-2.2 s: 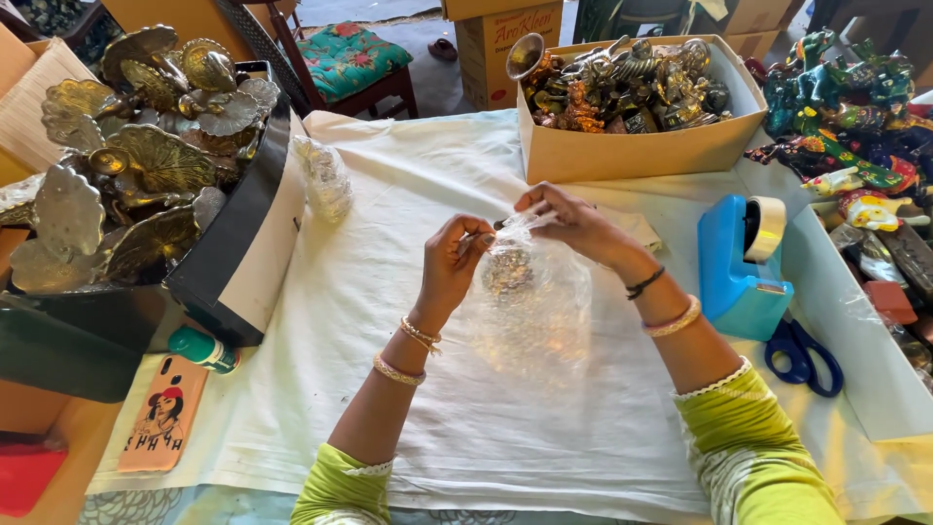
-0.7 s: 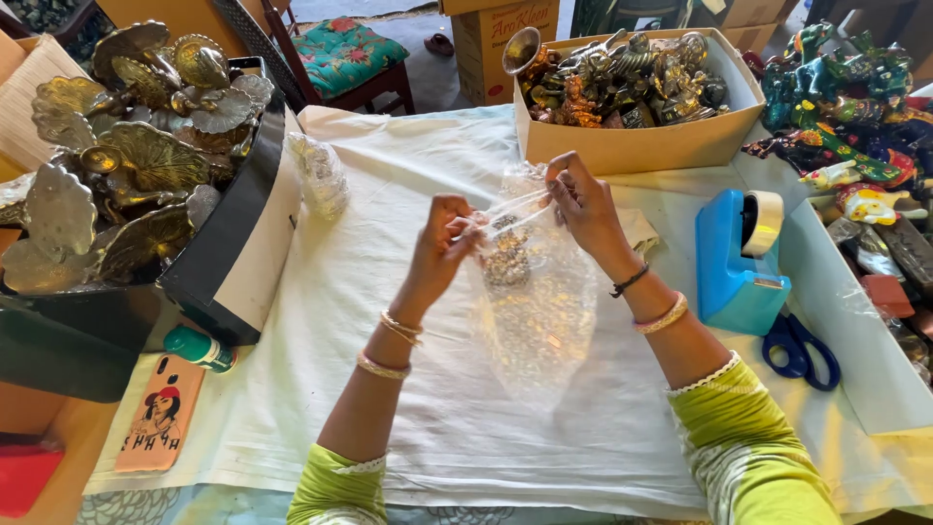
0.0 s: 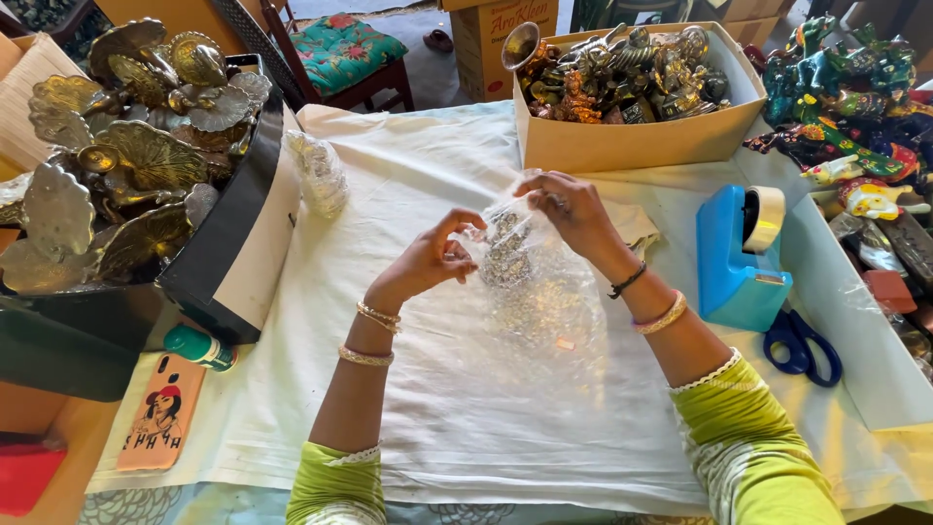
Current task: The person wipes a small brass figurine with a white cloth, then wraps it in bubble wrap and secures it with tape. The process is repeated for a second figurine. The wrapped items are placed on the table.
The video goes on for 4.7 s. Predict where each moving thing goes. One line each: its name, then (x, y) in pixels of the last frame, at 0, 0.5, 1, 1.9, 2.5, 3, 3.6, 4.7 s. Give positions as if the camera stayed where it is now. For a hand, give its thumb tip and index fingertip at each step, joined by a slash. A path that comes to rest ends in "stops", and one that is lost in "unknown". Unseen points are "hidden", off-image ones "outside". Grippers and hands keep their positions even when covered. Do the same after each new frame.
clear bubble wrap sheet: (536, 292) (562, 277) (482, 339) (494, 332) (510, 308) (503, 309) (508, 311) (517, 304)
small brass figurine: (506, 254) (506, 254) (506, 254) (518, 232) (529, 229) (477, 253) (476, 276) (495, 286)
left hand: (478, 262)/(481, 230) (484, 256)/(503, 237) (435, 257)/(450, 254) (449, 283)/(473, 278) (454, 270)/(468, 239) (457, 263)/(468, 236) (450, 265)/(468, 239) (495, 254)/(492, 248)
right hand: (531, 201)/(518, 189) (549, 208)/(545, 191) (522, 270)/(556, 265) (527, 221)/(525, 214) (540, 210)/(541, 193) (499, 268)/(500, 247) (491, 290)/(492, 259) (530, 307)/(493, 265)

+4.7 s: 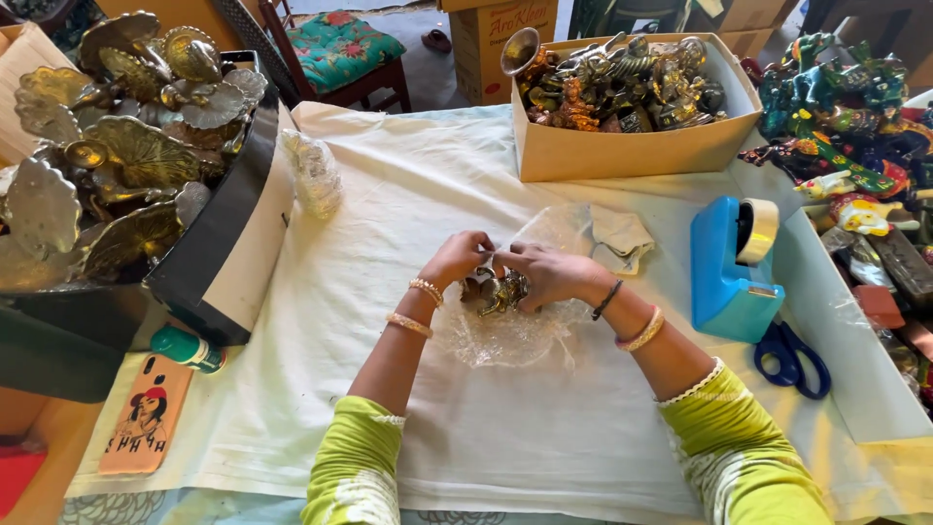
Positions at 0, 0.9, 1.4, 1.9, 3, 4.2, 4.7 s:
clear bubble wrap sheet: (513, 306) (515, 313) (510, 312) (522, 306) (514, 284) (499, 279) (486, 276)
small brass figurine: (494, 290) (510, 288) (509, 286) (504, 284) (511, 279) (502, 279) (495, 278)
left hand: (491, 255)/(489, 249) (475, 266)/(480, 257) (488, 294)/(490, 285) (500, 283)/(505, 264) (501, 284)/(514, 271) (478, 252)/(470, 259) (456, 310)/(472, 257)
right hand: (526, 310)/(490, 267) (521, 292)/(500, 225) (521, 292)/(523, 280) (528, 290)/(519, 289) (527, 269)/(518, 256) (523, 262)/(504, 247) (515, 264)/(485, 258)

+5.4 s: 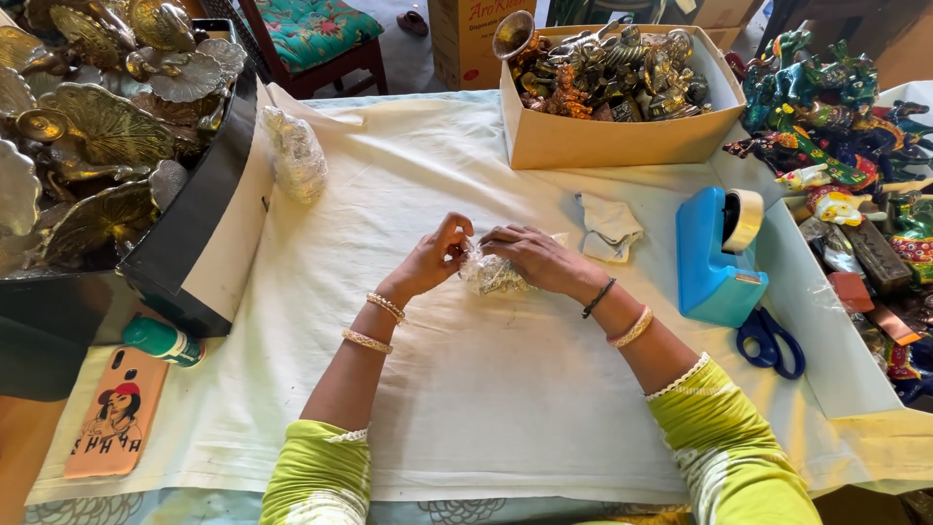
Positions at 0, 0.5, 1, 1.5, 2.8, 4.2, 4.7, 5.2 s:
clear bubble wrap sheet: (496, 270) (499, 268) (507, 274) (510, 274) (512, 275) (532, 271) stops
small brass figurine: (499, 271) (501, 270) (507, 275) (510, 275) (511, 276) (519, 275) stops
left hand: (470, 259)/(468, 233) (476, 264)/(471, 255) (482, 263)/(485, 258) (489, 278)/(487, 258) (498, 266)/(487, 265) (493, 267)/(511, 256) (498, 271)/(511, 259) (504, 275)/(510, 264)
right hand: (510, 261)/(481, 250) (487, 283)/(481, 240) (492, 260)/(499, 253) (491, 264)/(500, 253) (496, 255)/(504, 244) (534, 227)/(534, 221) (588, 235)/(597, 222) (819, 275)/(821, 269)

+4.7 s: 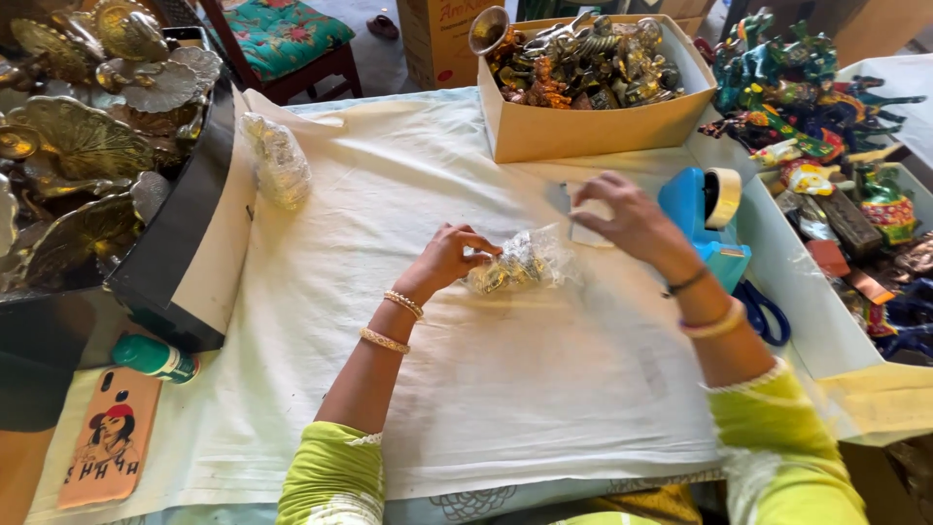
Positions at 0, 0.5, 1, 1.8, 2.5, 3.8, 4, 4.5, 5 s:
small brass figurine: (509, 270) (512, 268) (510, 266) (510, 268) (508, 270) (492, 280) stops
strip of clear tape: hidden hidden hidden (733, 244) (736, 268) hidden hidden hidden hidden
right hand: (572, 220)/(579, 207) (791, 243)/(792, 237) (746, 232)/(744, 233) (748, 254)/(744, 250) (741, 274)/(742, 273) (485, 272)/(495, 262) (482, 273)/(495, 261) (492, 269)/(499, 253) (504, 274)/(497, 253)

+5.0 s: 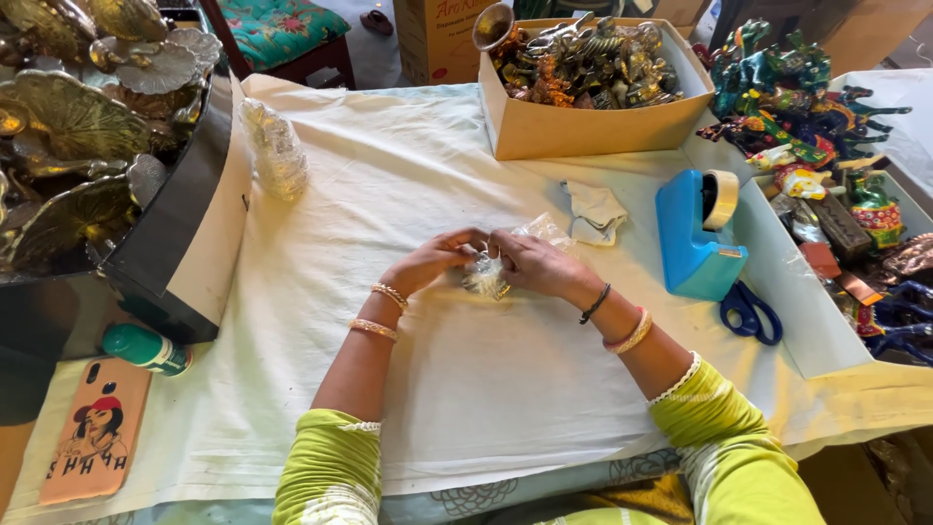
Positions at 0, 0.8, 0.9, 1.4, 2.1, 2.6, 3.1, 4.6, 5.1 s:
clear bubble wrap sheet: (507, 262) (519, 258) (519, 259) (518, 262) (525, 262) (526, 262) (522, 265) (507, 271) (508, 270)
small brass figurine: (490, 274) (506, 266) (507, 267) (507, 269) (513, 268) (513, 268) (507, 270) stops
strip of clear tape: hidden hidden hidden hidden (728, 235) (741, 225) (737, 242) (514, 237) (513, 239)
left hand: (477, 261)/(489, 246) (500, 261)/(505, 251) (500, 262)/(503, 250) (498, 263)/(503, 254) (511, 255)/(507, 247) (512, 255)/(509, 245) (504, 247)/(496, 246) (511, 252)/(504, 245) (505, 252)/(513, 245)
right hand: (503, 275)/(496, 253) (571, 233)/(570, 229) (600, 232)/(600, 227) (767, 226)/(788, 217) (737, 241)/(739, 239) (752, 238)/(754, 236) (748, 250)/(760, 244) (518, 244)/(512, 227) (514, 241)/(514, 225)

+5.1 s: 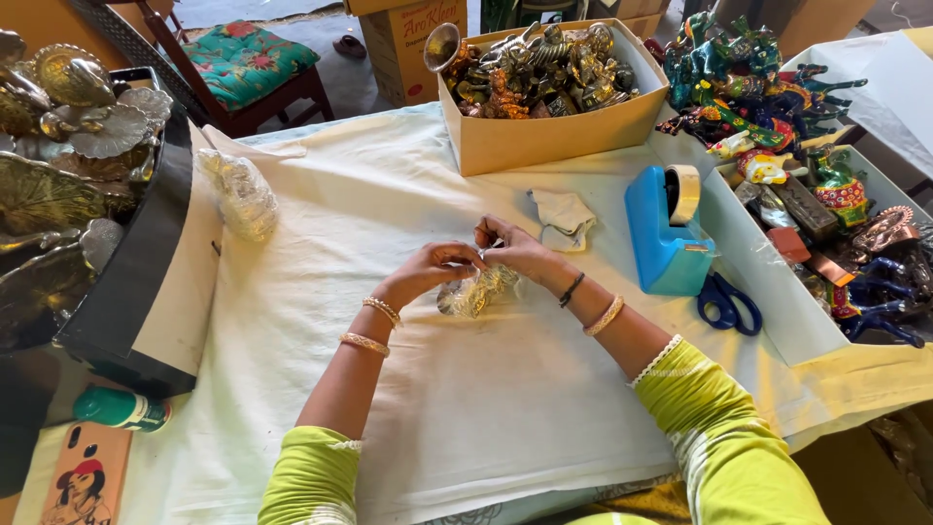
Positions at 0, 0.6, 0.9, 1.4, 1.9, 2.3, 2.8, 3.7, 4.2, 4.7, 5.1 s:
strip of clear tape: hidden hidden hidden hidden (701, 227) (696, 208) (706, 253) (703, 268) (673, 293) (518, 261) (488, 258)
left hand: (472, 271)/(479, 263) (479, 278)/(493, 269) (487, 276)/(496, 269) (487, 273)/(494, 266) (486, 271)/(494, 266) (487, 271)/(495, 265) (490, 273)/(497, 266) (490, 276)/(498, 268) (489, 276)/(497, 268) (488, 274)/(498, 264) (486, 273)/(497, 260)
right hand: (481, 259)/(480, 242) (523, 202)/(519, 204) (672, 211)/(678, 207) (704, 230)/(708, 229) (720, 224)/(716, 225) (713, 222)/(710, 215) (710, 265)/(728, 258) (703, 272)/(707, 272) (673, 294)/(678, 289) (521, 273)/(530, 271) (493, 269)/(500, 260)

